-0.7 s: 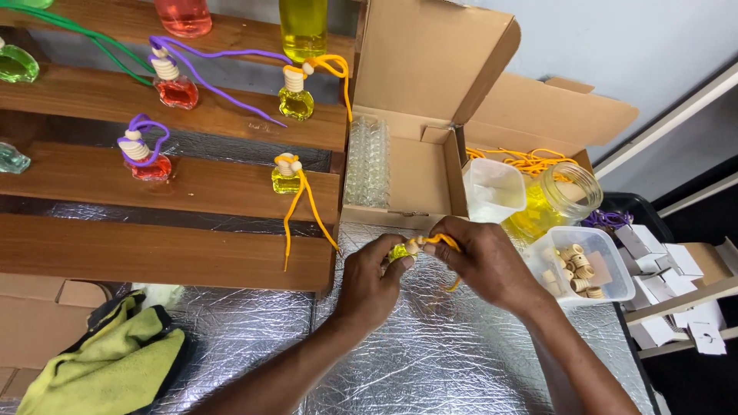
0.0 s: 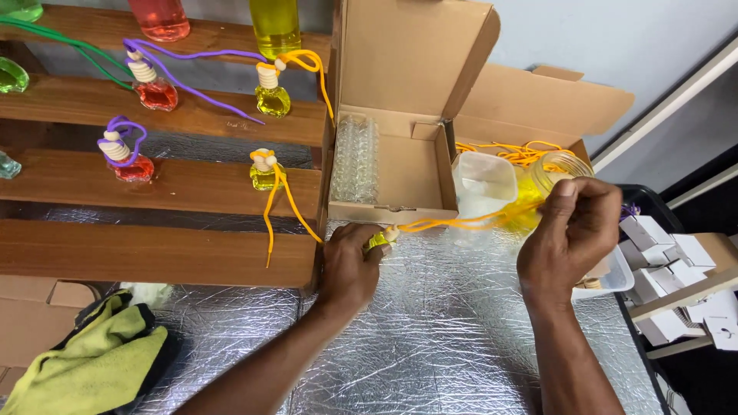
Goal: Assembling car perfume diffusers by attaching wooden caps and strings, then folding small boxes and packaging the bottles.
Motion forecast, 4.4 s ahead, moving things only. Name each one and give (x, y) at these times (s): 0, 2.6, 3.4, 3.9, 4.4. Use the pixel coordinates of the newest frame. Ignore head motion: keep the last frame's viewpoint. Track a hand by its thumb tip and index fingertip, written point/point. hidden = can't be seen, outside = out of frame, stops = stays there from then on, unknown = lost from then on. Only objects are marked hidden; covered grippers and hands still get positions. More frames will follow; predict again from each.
small folding cardboard box, brown inside and white outside: (40, 320) (40, 320) hidden hidden outside
left hand: (383, 246)/(383, 230) outside unknown
right hand: (567, 183)/(558, 195) (440, 228)/(437, 233) (443, 218)/(446, 208) (444, 217)/(445, 206) (437, 229)/(426, 214)

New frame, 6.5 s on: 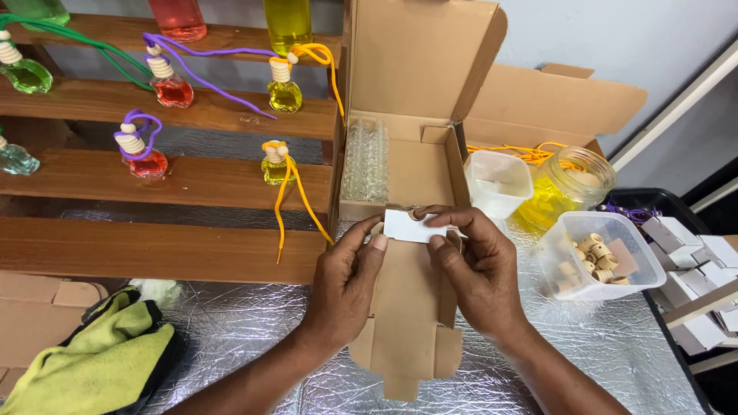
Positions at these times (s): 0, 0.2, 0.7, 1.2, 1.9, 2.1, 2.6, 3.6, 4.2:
small folding cardboard box, brown inside and white outside: (406, 300) (404, 297) (407, 302) (407, 308) (419, 307) (426, 306) (424, 306) (418, 296) (418, 295)
left hand: (382, 240)/(393, 217) (369, 235)/(391, 211) (385, 236)/(403, 211) (379, 233)/(397, 222) (389, 247)/(393, 239) (387, 244)/(390, 241) (365, 236)/(391, 231) (386, 239)/(397, 217) (392, 243)/(396, 220)
right hand: (436, 238)/(427, 226) (431, 239)/(429, 209) (451, 225)/(426, 214) (412, 271)/(411, 211) (486, 221)/(421, 195) (479, 214)/(431, 191) (442, 227)/(423, 218) (498, 209)/(441, 191) (460, 227)/(427, 205)

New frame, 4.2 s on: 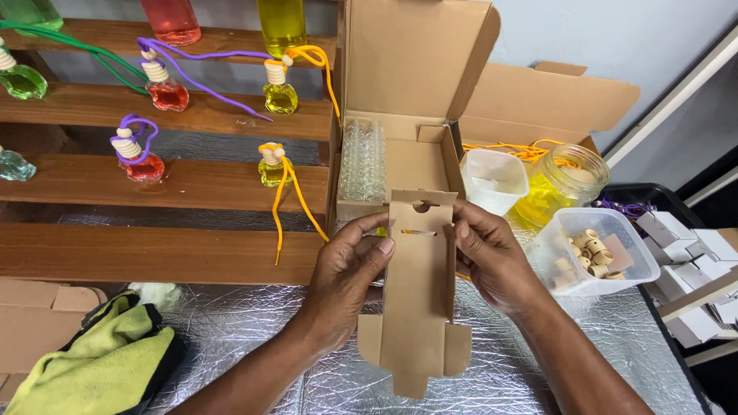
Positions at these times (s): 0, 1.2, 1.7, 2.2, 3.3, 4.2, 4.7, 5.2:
small folding cardboard box, brown inside and white outside: (416, 294) (410, 306) (407, 313) (426, 318) (420, 321) stops
left hand: (390, 244)/(394, 221) (382, 238)/(391, 230) (387, 243)/(394, 235) (409, 266)/(409, 244) (406, 265)/(406, 256) (399, 261)/(400, 237) (395, 260)/(404, 234) (404, 262)/(405, 243)
right hand: (456, 227)/(424, 205) (448, 221)/(427, 225) (429, 241)/(433, 241) (444, 228)/(424, 220) (430, 241)/(413, 230) (414, 262)/(401, 239) (416, 269)/(410, 256) (409, 265)/(404, 245)

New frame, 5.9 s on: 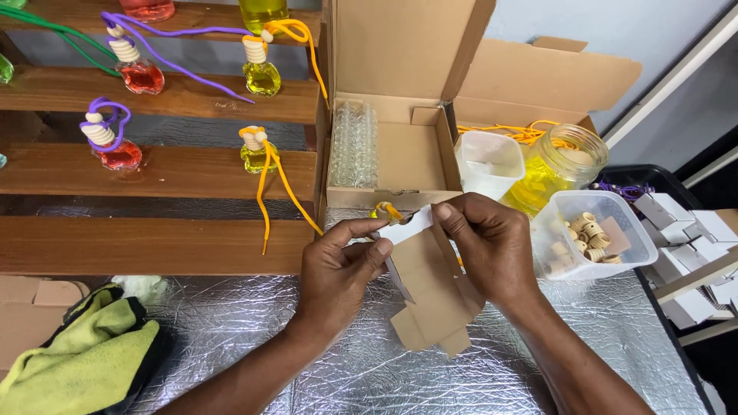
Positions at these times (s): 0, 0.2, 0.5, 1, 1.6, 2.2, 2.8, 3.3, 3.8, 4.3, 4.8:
small folding cardboard box, brown inside and white outside: (428, 277) (418, 251) (409, 263) (414, 272) (406, 175) (397, 186) (397, 217) (398, 224) (385, 256) (368, 258) (352, 238)
left hand: (387, 245)/(385, 226) (385, 239)/(376, 223) (397, 250)/(407, 246) (394, 254)/(394, 208) (352, 225)/(339, 203) (381, 239)/(360, 185) (364, 226)/(372, 216) (371, 226)/(375, 212) (361, 227)/(367, 217) (303, 229)/(342, 215) (303, 220)/(328, 205)
right hand: (442, 206)/(438, 224) (397, 285)/(408, 190) (407, 290)/(390, 213) (418, 300)/(390, 240) (436, 231)/(445, 222) (417, 242)/(438, 192) (418, 240)/(405, 230) (421, 241)/(481, 179) (413, 259)/(404, 234) (437, 293)/(397, 229) (434, 255)/(419, 177)

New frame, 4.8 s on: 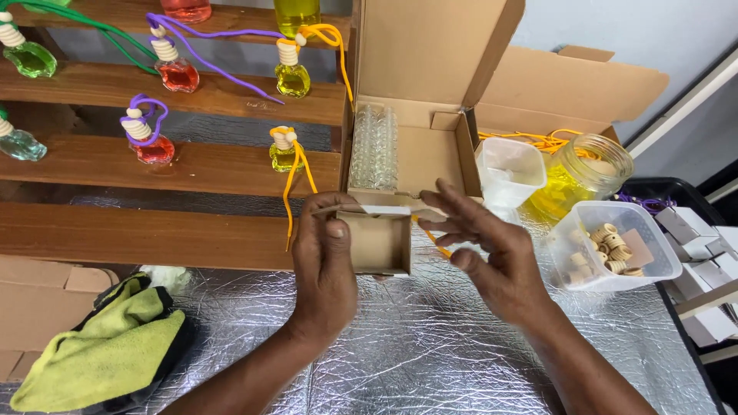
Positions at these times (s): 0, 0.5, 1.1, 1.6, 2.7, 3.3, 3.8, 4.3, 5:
small yellow perfume bottle with wooden cap and orange cord: (400, 221) (400, 221) (506, 176) (399, 237) (400, 256) (405, 260) (403, 262) (392, 252) (381, 241)
small folding cardboard box, brown inside and white outside: (378, 239) (352, 220) (396, 251) (405, 245) (406, 248) (412, 243) (411, 246) (408, 243) (405, 241)
left hand: (333, 219)/(354, 206) (283, 201)/(317, 188) (355, 230)/(372, 211) (375, 232)/(389, 221) (391, 228)/(392, 212) (392, 231)/(386, 212) (398, 236)/(395, 222) (386, 231)/(388, 223) (373, 227)/(386, 222)
right hand: (460, 259)/(445, 182) (415, 236)/(421, 206) (514, 183)/(529, 170) (428, 262)/(413, 238) (432, 255)/(423, 232) (443, 292)/(456, 298) (427, 264)/(420, 248) (411, 266)/(398, 247) (407, 272)/(403, 261)

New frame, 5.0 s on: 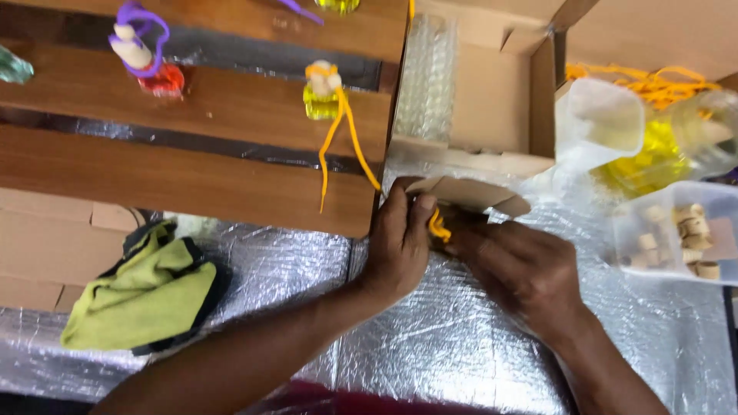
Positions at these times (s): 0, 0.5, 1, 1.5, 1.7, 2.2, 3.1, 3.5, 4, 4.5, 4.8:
small yellow perfume bottle with wooden cap and orange cord: (441, 232) (438, 239) (436, 220) (459, 227) (460, 226) (458, 227) (443, 233) (459, 268) (466, 256) (461, 253) (458, 255)
small folding cardboard box, brown inside and white outside: (459, 213) (463, 217) (463, 206) (458, 205) (458, 205) (460, 206) (457, 226) (466, 259) (471, 244) stops
left hand: (424, 195)/(437, 185) (431, 197)/(440, 191) (466, 213)/(448, 177) (450, 204)/(438, 174) (450, 204)/(439, 175) (451, 204)/(437, 175) (458, 233)/(444, 181) (452, 254)/(453, 191) (454, 240)/(472, 210) (455, 235)/(471, 205) (455, 237)/(476, 212)
right hand: (458, 254)/(454, 240) (460, 256)/(445, 255) (463, 257)/(453, 253) (516, 222)/(510, 217) (500, 233)/(493, 223) (486, 250)/(480, 224) (458, 262)/(457, 201) (449, 308)/(438, 213) (441, 284)/(455, 207) (447, 297)/(472, 212) (448, 300)/(478, 211)

